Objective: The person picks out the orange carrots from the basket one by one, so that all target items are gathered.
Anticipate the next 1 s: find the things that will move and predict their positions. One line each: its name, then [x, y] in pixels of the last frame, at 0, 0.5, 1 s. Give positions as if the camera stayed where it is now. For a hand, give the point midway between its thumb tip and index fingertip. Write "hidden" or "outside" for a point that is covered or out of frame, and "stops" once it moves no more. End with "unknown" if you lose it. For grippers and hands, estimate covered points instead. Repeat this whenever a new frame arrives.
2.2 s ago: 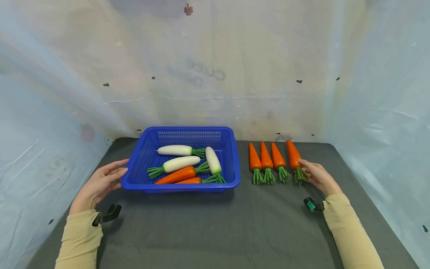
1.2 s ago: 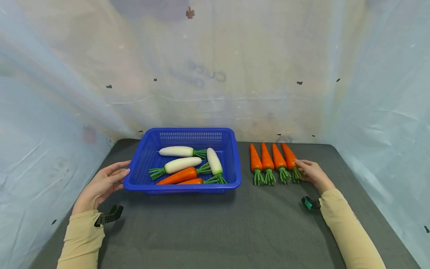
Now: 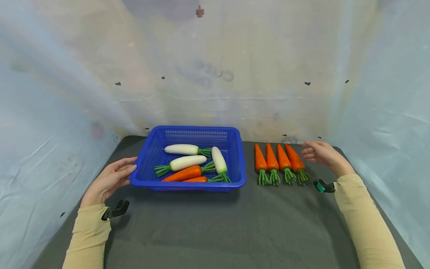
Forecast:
right hand: [301, 143] [265, 120] [225, 129]

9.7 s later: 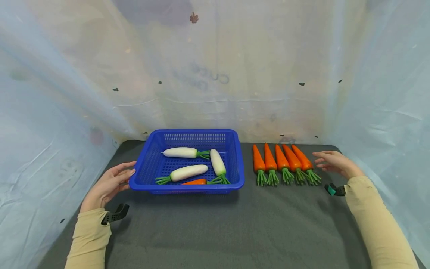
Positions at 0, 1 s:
right hand: [313, 154] [246, 127]

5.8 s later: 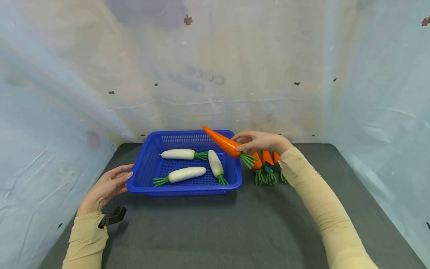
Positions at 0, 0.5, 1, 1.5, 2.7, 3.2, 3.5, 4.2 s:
orange toy carrot: [227, 145] [265, 146] [297, 146] [311, 148] [313, 159] stops
right hand: [231, 146] [268, 148] [302, 147] [317, 151] [317, 161] stops

